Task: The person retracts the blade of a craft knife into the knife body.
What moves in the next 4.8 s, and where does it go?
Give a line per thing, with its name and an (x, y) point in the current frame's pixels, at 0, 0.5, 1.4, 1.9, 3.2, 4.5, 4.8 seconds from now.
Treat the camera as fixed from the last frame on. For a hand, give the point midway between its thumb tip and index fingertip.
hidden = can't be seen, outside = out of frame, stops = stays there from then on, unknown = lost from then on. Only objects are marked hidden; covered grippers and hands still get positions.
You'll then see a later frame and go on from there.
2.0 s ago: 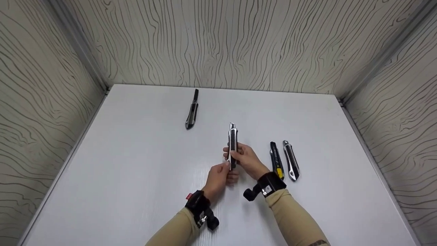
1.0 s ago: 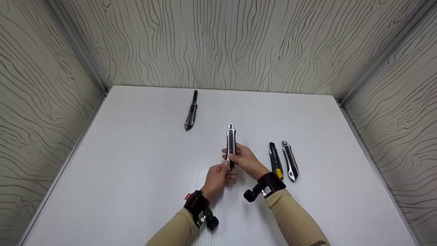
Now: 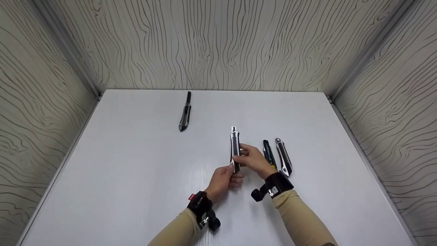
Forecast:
silver and black craft knife: (235, 149) (251, 154) (253, 160) (253, 162) (252, 152) stops
left hand: (242, 174) (256, 181) (249, 176) (247, 176) (207, 151) (191, 135) (190, 134)
right hand: (239, 157) (254, 163) (257, 168) (259, 169) (233, 152) (218, 152) (219, 152)

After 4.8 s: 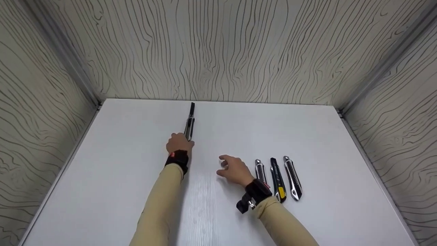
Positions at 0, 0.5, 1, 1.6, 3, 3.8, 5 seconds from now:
silver and black craft knife: (189, 127) (190, 128) (189, 129) (201, 138) (235, 161) (236, 166) (238, 170)
left hand: (193, 149) (192, 149) (191, 150) (202, 158) (235, 180) (238, 184) (244, 191)
right hand: (223, 171) (226, 170) (227, 171) (232, 168) (245, 156) (242, 157) (240, 159)

